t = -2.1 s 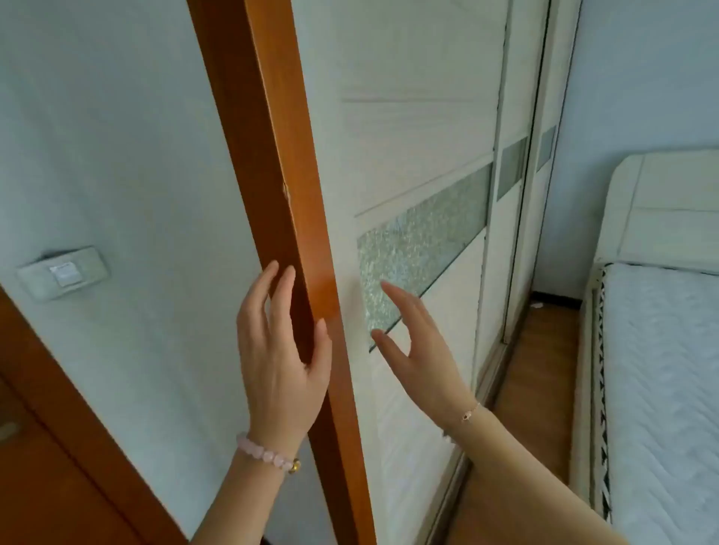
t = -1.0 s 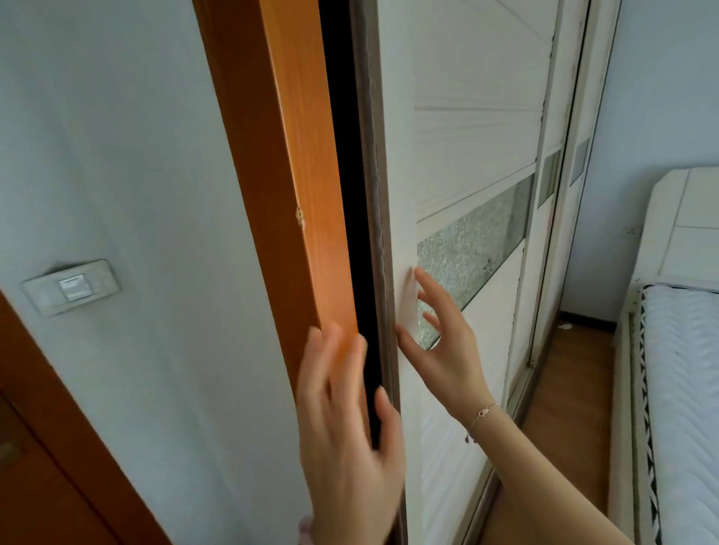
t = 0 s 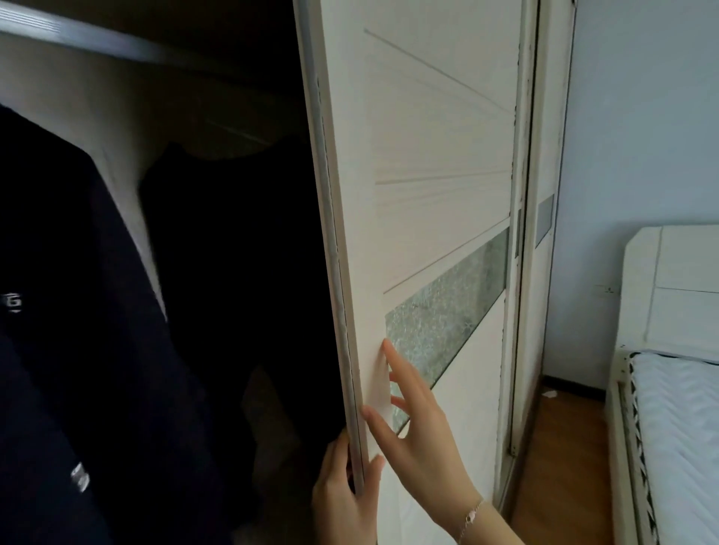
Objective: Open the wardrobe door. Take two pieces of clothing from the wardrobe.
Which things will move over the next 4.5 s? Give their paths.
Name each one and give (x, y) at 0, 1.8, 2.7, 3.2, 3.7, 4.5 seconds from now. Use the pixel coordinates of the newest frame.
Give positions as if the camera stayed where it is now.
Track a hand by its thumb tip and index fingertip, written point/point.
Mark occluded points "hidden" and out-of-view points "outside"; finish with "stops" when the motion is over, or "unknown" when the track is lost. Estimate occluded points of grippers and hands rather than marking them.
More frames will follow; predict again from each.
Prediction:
white sliding wardrobe door: (433, 275) (467, 90) stops
black drawstring pants on hanger: (242, 292) (242, 292) (249, 282) (235, 280) (213, 271) (220, 314)
gray T-shirt on blue hanger: hidden (383, 248) (358, 253) (355, 239) (339, 226) (352, 256)
left hand: (391, 462)/(364, 416) (435, 303)/(438, 280) (298, 143)/(289, 146) (265, 136)/(248, 138) (220, 121)/(226, 122) (230, 173)/(235, 176)
right hand: (364, 406)/(387, 336) (414, 251)/(407, 232) (341, 172)/(331, 161) (346, 170)/(339, 164) (335, 149)/(326, 139) (357, 203)/(333, 187)

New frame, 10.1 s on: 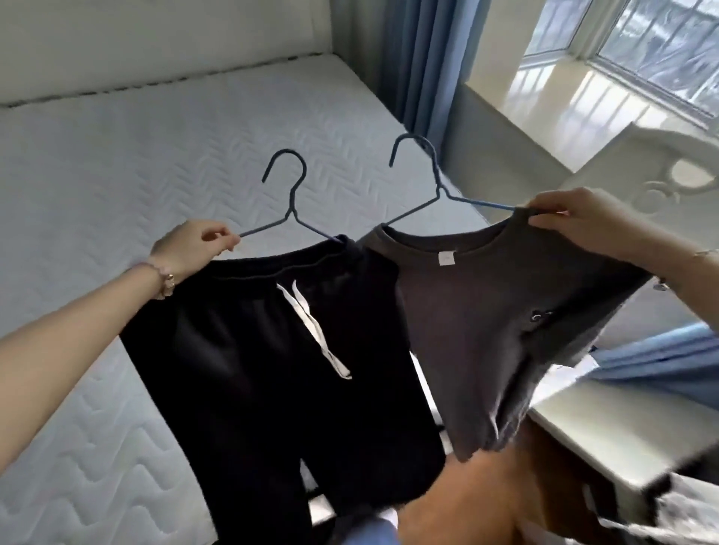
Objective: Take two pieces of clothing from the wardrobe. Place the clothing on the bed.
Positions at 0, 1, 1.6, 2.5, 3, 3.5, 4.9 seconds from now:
black drawstring pants on hanger: (286, 388) (273, 333) (285, 375) (285, 375) (285, 375) hidden hidden
gray T-shirt on blue hanger: (489, 326) (417, 283) (411, 308) (411, 308) hidden hidden hidden
left hand: (244, 237)/(234, 254) (231, 240)/(233, 247) (220, 265)/(228, 261) outside unknown
right hand: (529, 221)/(517, 219) (404, 200)/(398, 194) (392, 232)/(385, 234) outside unknown

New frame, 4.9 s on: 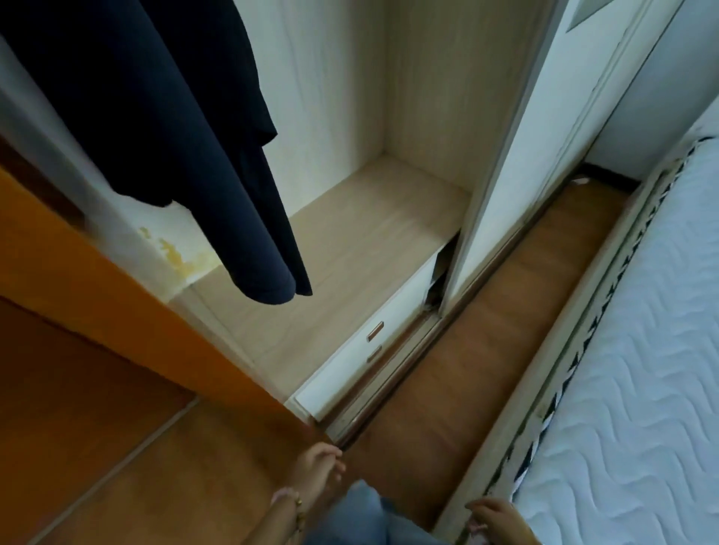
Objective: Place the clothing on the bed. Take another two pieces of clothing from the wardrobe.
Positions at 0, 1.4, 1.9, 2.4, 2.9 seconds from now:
navy shorts on purple hanger: (146, 124) (146, 124) outside outside outside
black Li-Ning T-shirt on hanger: (230, 101) (230, 101) outside outside outside

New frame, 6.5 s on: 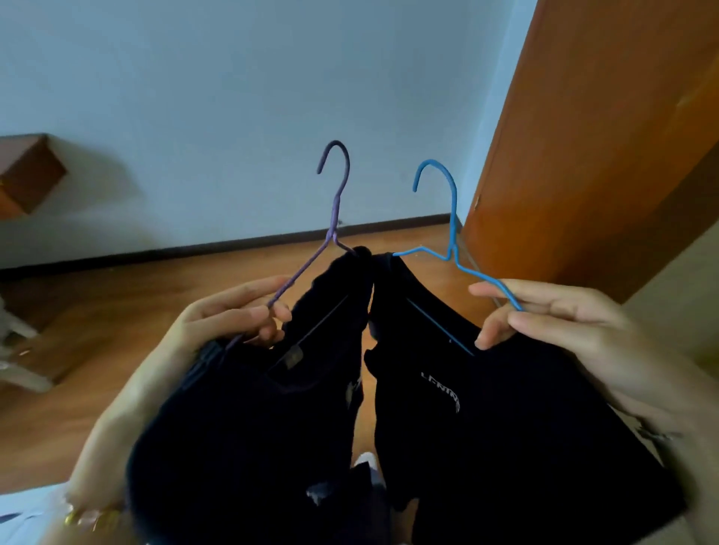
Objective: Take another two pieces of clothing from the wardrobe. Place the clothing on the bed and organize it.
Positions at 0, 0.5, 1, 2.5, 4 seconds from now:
navy shorts on purple hanger: hidden hidden (135, 279) outside outside
black Li-Ning T-shirt on hanger: (500, 427) (341, 244) (210, 177) outside outside
right hand: (504, 311)/(469, 283) (325, 174)/(305, 168) (181, 134)/(160, 131) outside outside

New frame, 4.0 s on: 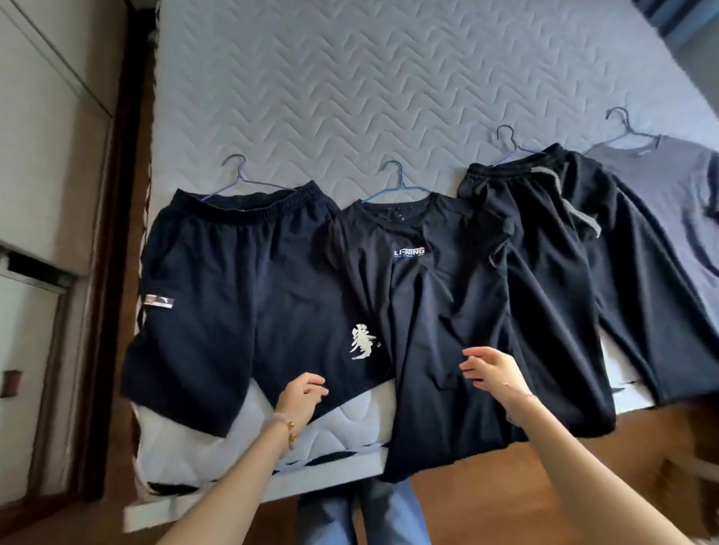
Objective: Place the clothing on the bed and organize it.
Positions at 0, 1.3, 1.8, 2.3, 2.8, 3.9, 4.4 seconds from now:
black Li-Ning T-shirt on hanger: (433, 326) (439, 321) (435, 327) (432, 328) (425, 334) (425, 318) (427, 311)
left hand: (320, 395)/(331, 390) (419, 410)/(422, 416) (350, 423)/(347, 435) (370, 459)/(361, 467) (334, 490)/(343, 496) (349, 241)/(336, 256) (326, 239)/(320, 244)
right hand: (473, 365)/(462, 358) (501, 409)/(517, 415) (552, 402)/(548, 408) (535, 425)/(538, 433) (576, 436)/(573, 434) (483, 229)/(488, 238) (511, 225)/(516, 225)

